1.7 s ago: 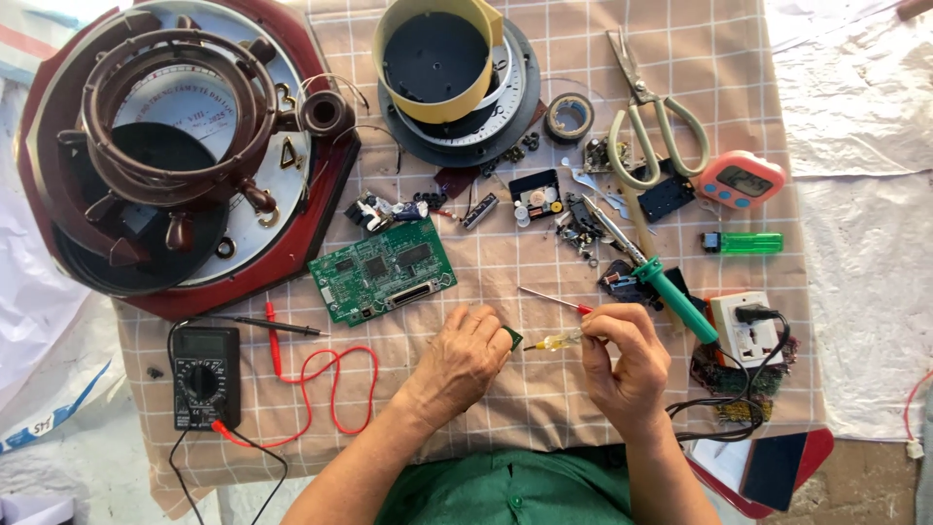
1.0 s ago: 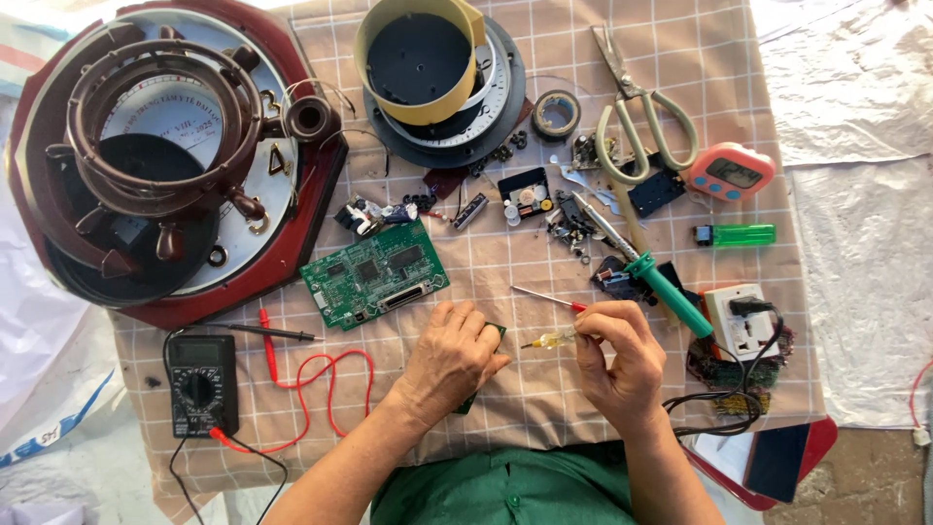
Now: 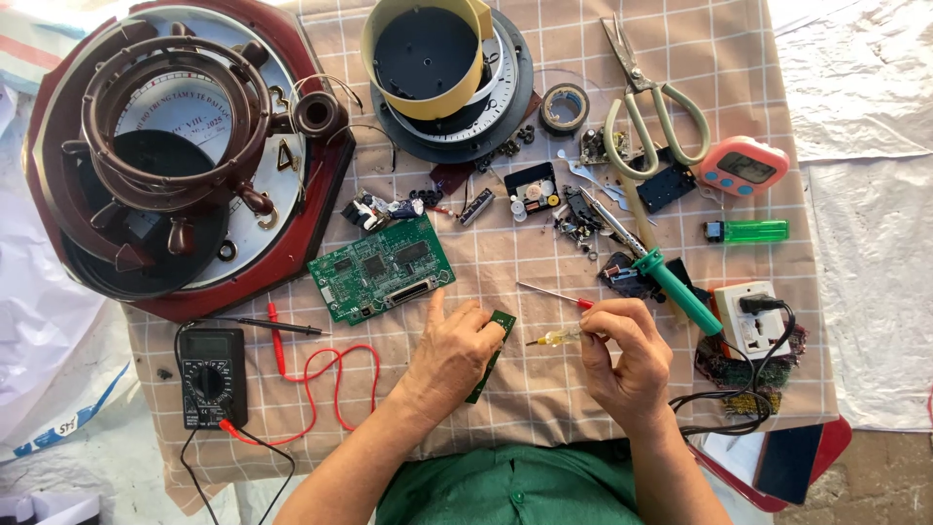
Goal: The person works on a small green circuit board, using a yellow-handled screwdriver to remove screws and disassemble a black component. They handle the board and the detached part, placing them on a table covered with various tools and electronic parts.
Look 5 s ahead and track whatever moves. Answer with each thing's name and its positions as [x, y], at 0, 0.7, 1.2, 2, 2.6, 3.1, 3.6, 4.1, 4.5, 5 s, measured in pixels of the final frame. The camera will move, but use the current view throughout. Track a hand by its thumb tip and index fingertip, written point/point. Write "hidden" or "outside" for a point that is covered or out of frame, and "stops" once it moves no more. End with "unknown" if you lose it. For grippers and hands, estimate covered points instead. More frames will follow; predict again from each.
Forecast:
small narrow green circuit board: [490, 357] [493, 360] [490, 357] [483, 345] [487, 343] [488, 347] [534, 378] [523, 359] [514, 351] [514, 344]
yellow-handled screwdriver: [563, 337] [566, 337] [577, 333] [524, 370] [524, 374] [545, 379] [542, 404] [555, 402] stops
left hand: [501, 339]/[491, 339] [504, 323]/[484, 336] [493, 373]/[456, 343] [466, 386]/[467, 350] [471, 384]/[471, 347] [469, 379]/[473, 354] [490, 358]/[496, 373] [481, 363]/[505, 334] [483, 372]/[501, 335] [489, 373]/[500, 333]
right hand: [585, 324]/[583, 327] [588, 320]/[587, 326] [608, 325]/[603, 326] [555, 387]/[561, 386] [566, 397]/[576, 394] [565, 396]/[569, 379] [555, 418]/[546, 393] [560, 415]/[558, 396] stops

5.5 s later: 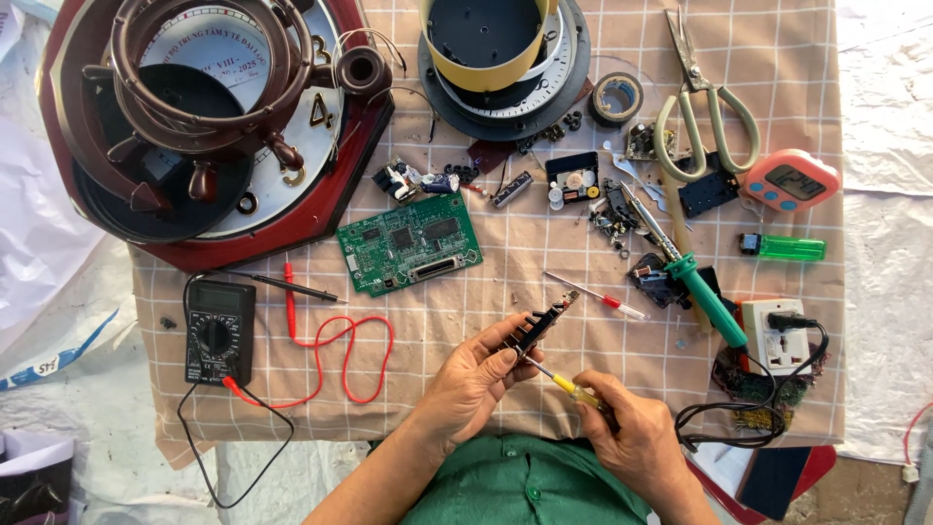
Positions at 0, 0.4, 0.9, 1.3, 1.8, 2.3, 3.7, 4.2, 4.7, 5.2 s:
small narrow green circuit board: [539, 327] [532, 325] [539, 339] [522, 331] [515, 327] [523, 331] [507, 326] [505, 329] [497, 322] [511, 337]
yellow-handled screwdriver: [576, 392] [575, 392] [570, 403] [565, 393] [573, 392] [558, 395] [553, 385] [545, 400] [547, 382] [554, 408]
left hand: [514, 353]/[528, 319] [519, 355]/[523, 315] [525, 369]/[534, 331] [515, 363]/[515, 321] [496, 349]/[515, 316] [504, 355]/[524, 330] [504, 360]/[507, 321] [495, 367]/[504, 326] [498, 361]/[497, 317] [502, 376]/[508, 331]
right hand: [581, 405]/[579, 384] [577, 403]/[578, 381] [571, 407]/[556, 421] [566, 398]/[565, 377] [571, 392]/[575, 416] [554, 401]/[540, 392] [559, 385]/[553, 370] [550, 397]/[544, 420] [553, 389]/[551, 372] [551, 409]/[549, 443]

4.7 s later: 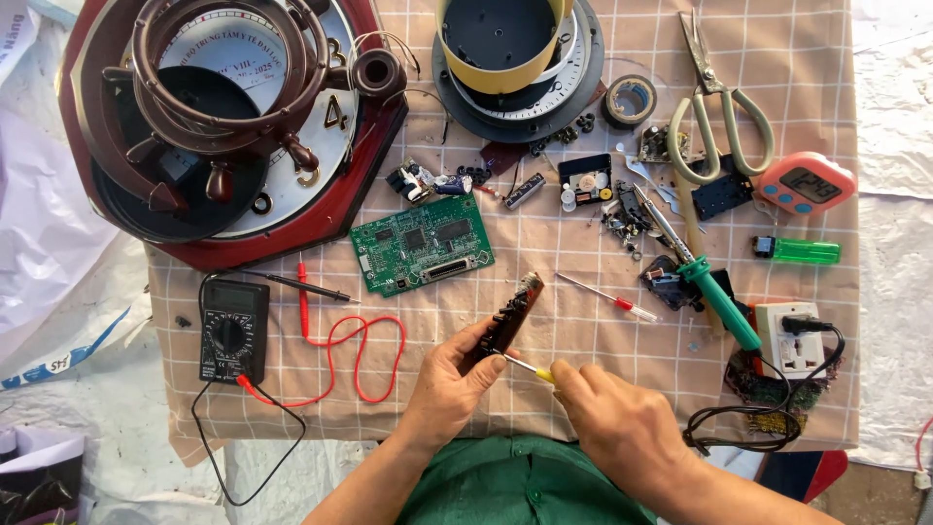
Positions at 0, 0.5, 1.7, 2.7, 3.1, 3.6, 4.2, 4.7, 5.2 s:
small narrow green circuit board: [506, 321] [520, 335] [506, 315] [520, 321] [520, 328] [511, 316] [501, 316] [515, 328] [515, 327]
yellow-handled screwdriver: [555, 381] [562, 407] [557, 373] [566, 388] [565, 397] [564, 380] [556, 375] [558, 397] [564, 386]
left hand: [506, 359]/[506, 316] [511, 374]/[517, 329] [507, 348]/[508, 311] [505, 355]/[523, 325] [510, 365]/[525, 330] [504, 354]/[513, 317] [498, 349]/[506, 318] [505, 368]/[509, 322] [508, 377]/[498, 311]
right hand: [561, 388]/[559, 371] [559, 408]/[557, 442] [564, 380]/[561, 360] [578, 403]/[558, 384] [564, 404]/[559, 425] [581, 382]/[556, 382] [557, 381]/[555, 367] [558, 407]/[548, 417] [571, 398]/[550, 377]

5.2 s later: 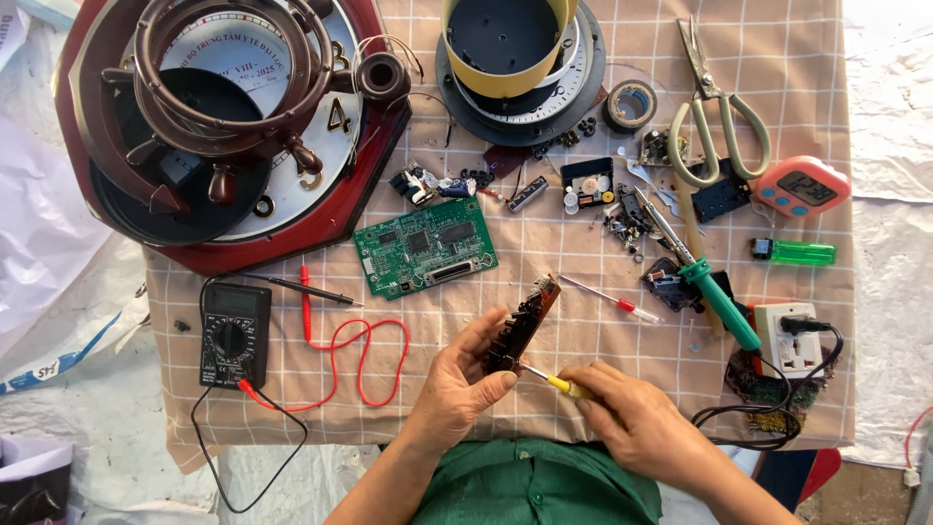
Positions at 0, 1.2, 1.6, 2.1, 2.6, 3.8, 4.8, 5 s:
small narrow green circuit board: [520, 330] [535, 347] [542, 347] [533, 340] [531, 337] [536, 336] [525, 327] [527, 329]
yellow-handled screwdriver: [570, 388] [582, 412] [584, 412] [576, 406] [575, 399] [582, 397] [579, 381] [577, 387]
left hand: [515, 379]/[503, 313] [505, 381]/[521, 339] [516, 380]/[527, 340] [510, 373]/[518, 332] [510, 369]/[519, 328] [511, 369]/[519, 326] [505, 365]/[510, 322] [505, 365]/[510, 322]
right hand: [577, 400]/[555, 379] [592, 425]/[562, 407] [589, 422]/[564, 423] [578, 404]/[571, 430] [575, 406]/[569, 405] [586, 410]/[577, 393] [590, 395]/[571, 374] [586, 404]/[572, 373]

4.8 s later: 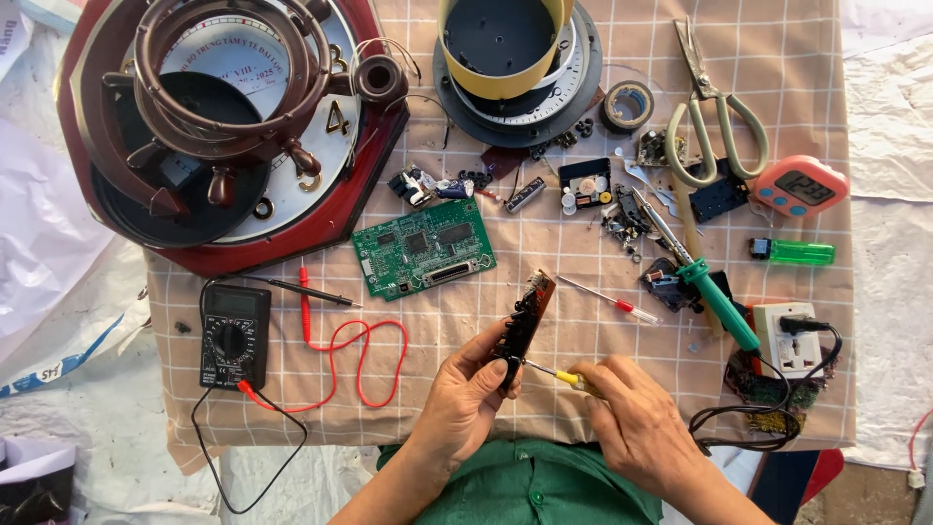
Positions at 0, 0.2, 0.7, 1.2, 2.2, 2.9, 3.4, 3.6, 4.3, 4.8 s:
small narrow green circuit board: [523, 328] [525, 330] [531, 333] [525, 326] [545, 343] [531, 350] [525, 334] [530, 300] [527, 286] [531, 298]
yellow-handled screwdriver: [577, 382] [576, 388] [579, 393] [580, 378] [588, 374] [577, 388] [572, 386] [571, 342] [551, 320] [567, 333]
left hand: [504, 366]/[508, 324] [504, 366]/[509, 323] [509, 369]/[513, 325] [504, 367]/[507, 322] [529, 385]/[535, 337] [514, 396]/[514, 348] [509, 375]/[508, 329] [510, 337]/[515, 292] [503, 322]/[510, 281] [515, 329]/[515, 290]
right hand: [589, 396]/[570, 375] [585, 405]/[571, 374] [593, 405]/[566, 385] [592, 370]/[586, 369] [556, 381]/[544, 376] [554, 400]/[538, 403] [544, 398]/[532, 387] [544, 348]/[526, 347] [525, 321]/[517, 312] [533, 332]/[525, 332]

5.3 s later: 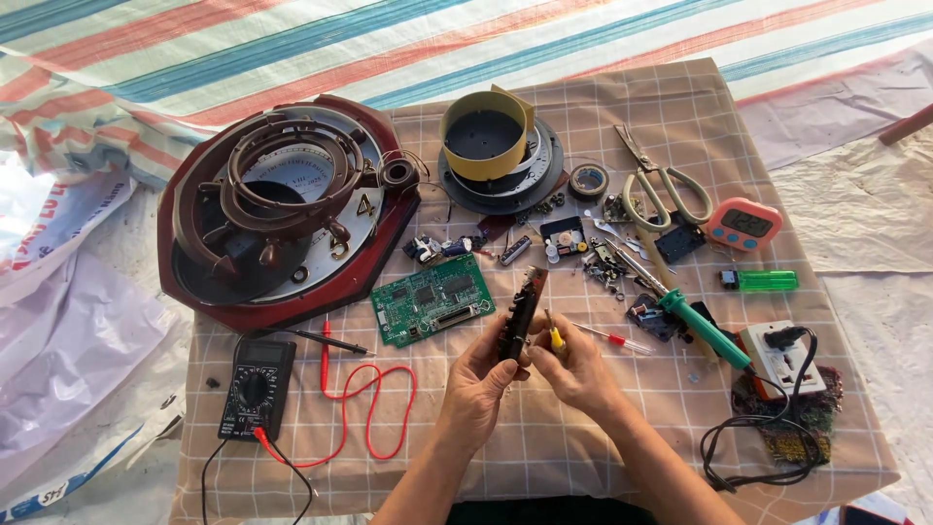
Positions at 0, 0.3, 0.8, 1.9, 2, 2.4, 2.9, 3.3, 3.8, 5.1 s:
small narrow green circuit board: [520, 318] [526, 319] [492, 313] [531, 347] [527, 353] [457, 375] [480, 416] [485, 425] [489, 424] [493, 444]
yellow-handled screwdriver: [557, 341] [555, 338] [555, 333] [582, 330] [576, 334] [553, 371] [554, 404] [563, 412] [565, 415] [557, 410]
left hand: [515, 363]/[507, 318] [522, 368]/[510, 322] [485, 352]/[481, 322] [500, 378]/[500, 338] [503, 386]/[496, 341] [436, 370]/[452, 331] [471, 410]/[503, 369] [481, 418]/[512, 376] [485, 419]/[513, 377] [494, 419]/[526, 399]
right hand: [531, 349]/[525, 335] [533, 345]/[527, 350] [540, 333]/[543, 326] [567, 337]/[562, 331] [563, 344]/[555, 339] [552, 382]/[537, 366] [563, 420]/[542, 386] [577, 427]/[551, 392] [577, 428]/[554, 400] [581, 421]/[542, 388]

